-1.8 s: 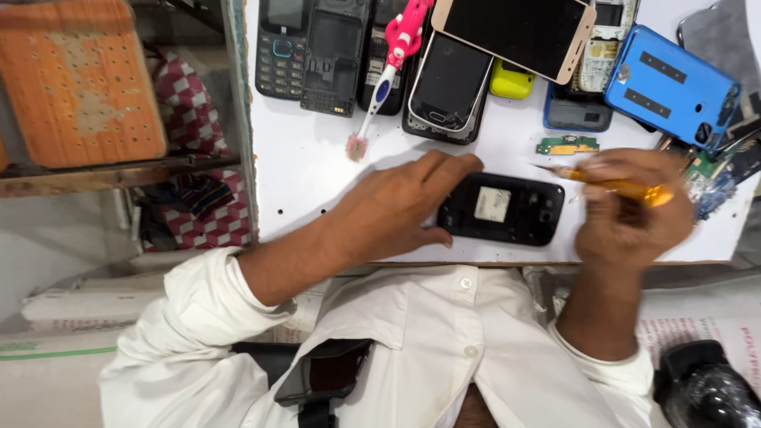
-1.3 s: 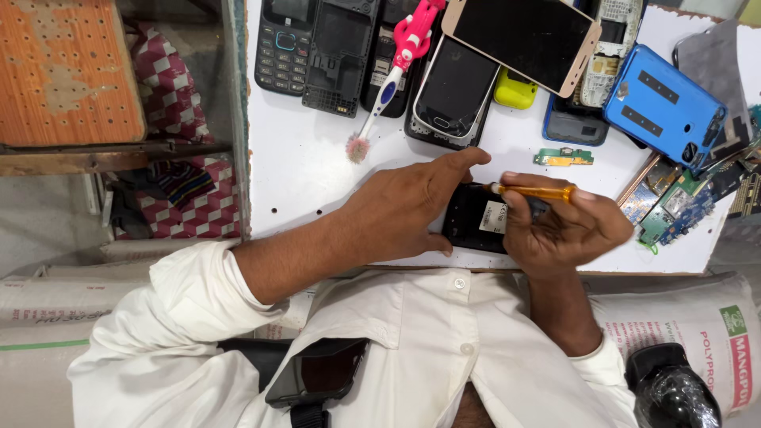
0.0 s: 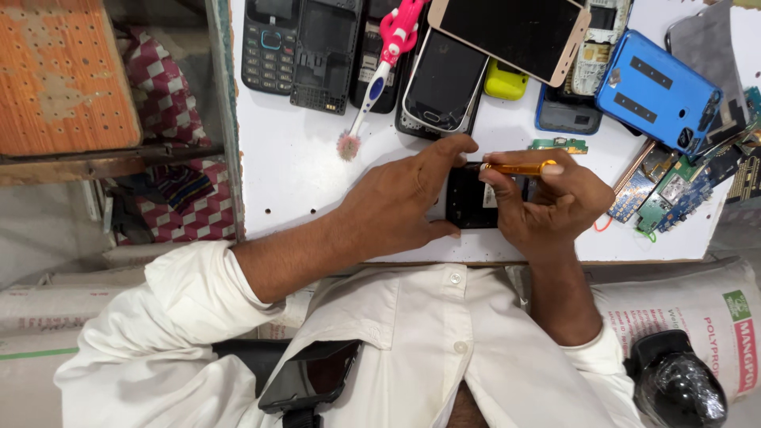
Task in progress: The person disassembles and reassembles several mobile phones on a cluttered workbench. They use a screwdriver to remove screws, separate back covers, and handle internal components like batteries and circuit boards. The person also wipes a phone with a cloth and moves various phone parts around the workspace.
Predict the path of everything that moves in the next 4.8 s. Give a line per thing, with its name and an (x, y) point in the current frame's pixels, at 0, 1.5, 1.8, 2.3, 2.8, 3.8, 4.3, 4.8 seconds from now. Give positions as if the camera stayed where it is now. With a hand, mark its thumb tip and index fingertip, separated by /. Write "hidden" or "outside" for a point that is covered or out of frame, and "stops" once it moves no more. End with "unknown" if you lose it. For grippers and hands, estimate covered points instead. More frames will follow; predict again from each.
orange precision screwdriver: (514, 169) (515, 169) (513, 167) (487, 173) (498, 175) (521, 178) outside outside
left hand: (454, 237)/(466, 145) (452, 236)/(482, 121) (451, 237)/(480, 123) (435, 243)/(459, 130) (430, 242)/(457, 135) (450, 206)/(462, 168) (431, 239)/(463, 159) (446, 235)/(471, 158)
right hand: (483, 172)/(546, 158) (492, 173)/(540, 162) (497, 169)/(550, 148) (463, 177)/(506, 159) (452, 193)/(493, 175) (495, 180)/(566, 174) outside outside

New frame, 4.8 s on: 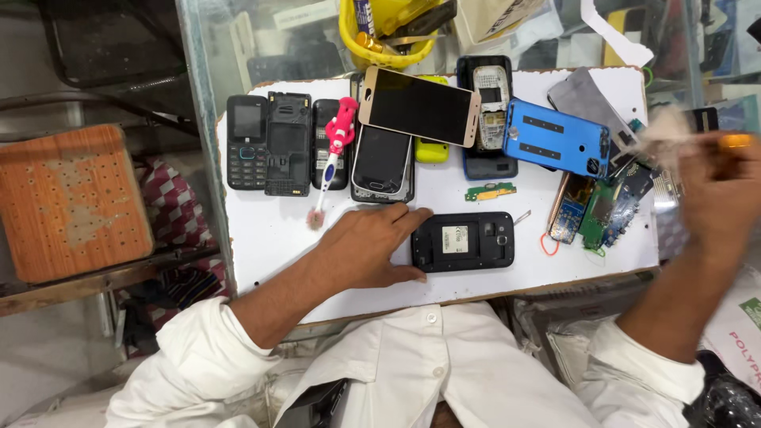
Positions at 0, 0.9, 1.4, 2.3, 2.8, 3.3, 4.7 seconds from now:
orange precision screwdriver: (732, 141) (523, 168) (506, 207) (456, 233) (441, 228) (451, 226) (467, 209)
beige cloth: (664, 133) (449, 166) stops
left hand: (418, 281)/(425, 213) (424, 270)/(422, 206) (420, 274)/(419, 207) (418, 279)/(415, 214) (421, 277)/(415, 216) (422, 276)/(415, 219) (430, 265)/(424, 210)
right hand: (683, 138)/(695, 134) (523, 184)/(525, 164) (504, 212)/(563, 197) (450, 238)/(485, 229) (429, 238)/(452, 220) (436, 234)/(468, 213) (448, 216)/(478, 204)

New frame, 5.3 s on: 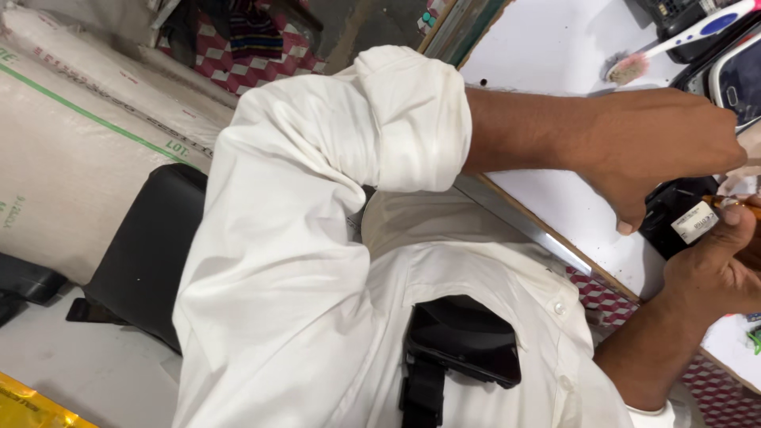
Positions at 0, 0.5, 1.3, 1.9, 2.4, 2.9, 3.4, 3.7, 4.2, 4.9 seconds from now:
orange precision screwdriver: (740, 202) (752, 224) (748, 225) (760, 227) (731, 238) (746, 234) (725, 244) (727, 246) (730, 237) (741, 233)
left hand: (627, 221)/(728, 165) (604, 227)/(665, 173) (602, 237)/(653, 175) (605, 235)/(660, 171) stops
right hand: (744, 214)/(724, 203) (728, 213)/outside (714, 218)/outside (711, 224)/outside (684, 230)/outside (698, 231)/outside (676, 227)/outside (685, 236)/outside (674, 229)/outside (704, 228)/outside

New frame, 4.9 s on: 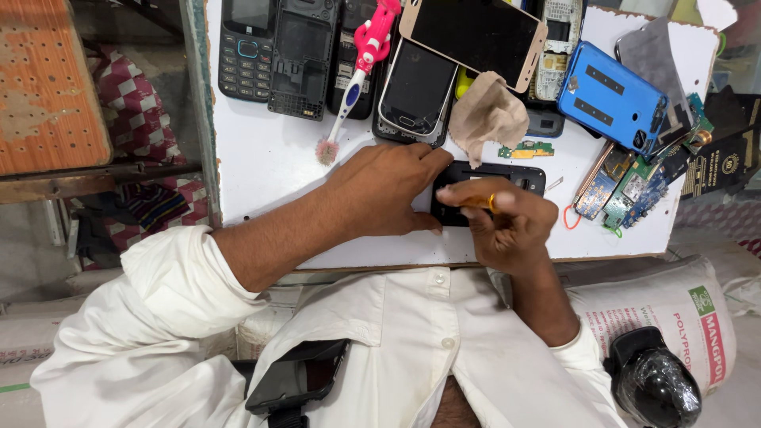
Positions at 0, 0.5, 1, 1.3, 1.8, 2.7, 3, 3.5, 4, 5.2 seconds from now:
orange precision screwdriver: (476, 201) (480, 201) (486, 191) (513, 197) (482, 219) (485, 217) hidden hidden hidden hidden
left hand: (433, 234)/(431, 172) (437, 229)/(438, 166) (437, 229)/(445, 156) (433, 232)/(444, 155) (437, 232)/(446, 155) (432, 232)/(446, 152) (409, 227)/(435, 154) (396, 212)/(422, 137) (383, 196)/(417, 130) (389, 208)/(431, 136)
right hand: (463, 205)/(503, 184) (462, 202)/(505, 191) (462, 200)/(516, 184) (486, 203)/(556, 190) (462, 223)/(515, 215) (464, 222)/(519, 207) (434, 235)/(447, 229) (432, 233)/(443, 222) (425, 226)/(449, 211) (425, 229)/(438, 218)

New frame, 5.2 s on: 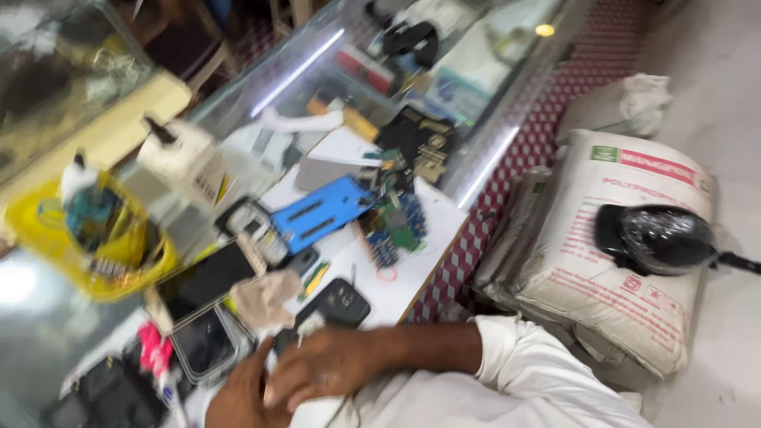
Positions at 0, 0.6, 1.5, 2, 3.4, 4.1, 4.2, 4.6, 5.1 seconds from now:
orange precision screwdriver: hidden (304, 354) (341, 318) (339, 338) (339, 333) (347, 330) (341, 330) (340, 331) (329, 333)
left hand: (299, 394)/(271, 326) (313, 377)/(271, 329) (319, 380)/(271, 331) stops
right hand: (298, 397)/(278, 393) (313, 357)/(296, 341) (342, 333)/(347, 304) (334, 339)/(320, 329) (339, 343)/(336, 319) (345, 333)/(337, 304) (345, 345)/(341, 313) (337, 341)/(336, 310) (337, 364)/(327, 321)

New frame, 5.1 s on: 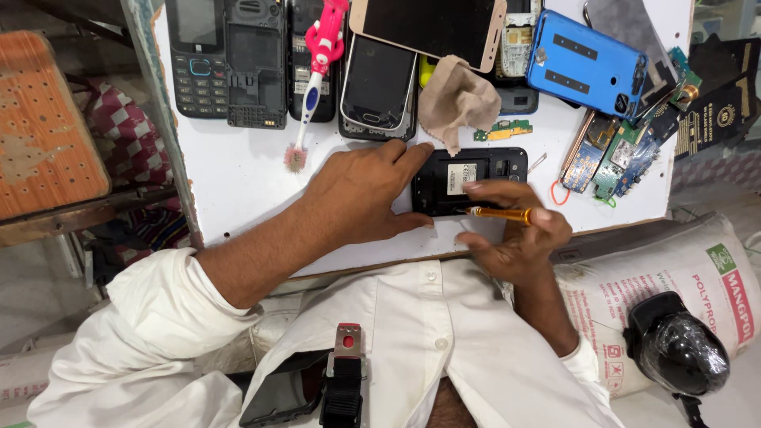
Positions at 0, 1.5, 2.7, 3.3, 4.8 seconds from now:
orange precision screwdriver: (497, 213) (531, 214) (541, 219) (507, 192) (480, 198)
left hand: (423, 229)/(422, 149) (430, 242)/(444, 200) (464, 181)/(471, 177) (467, 183)/(472, 170) (463, 202)/(472, 182)
right hand: (459, 236)/(528, 208) (495, 212)/(576, 208) (516, 204)/(585, 228) (512, 204)/(527, 193) (488, 204)/(490, 191)

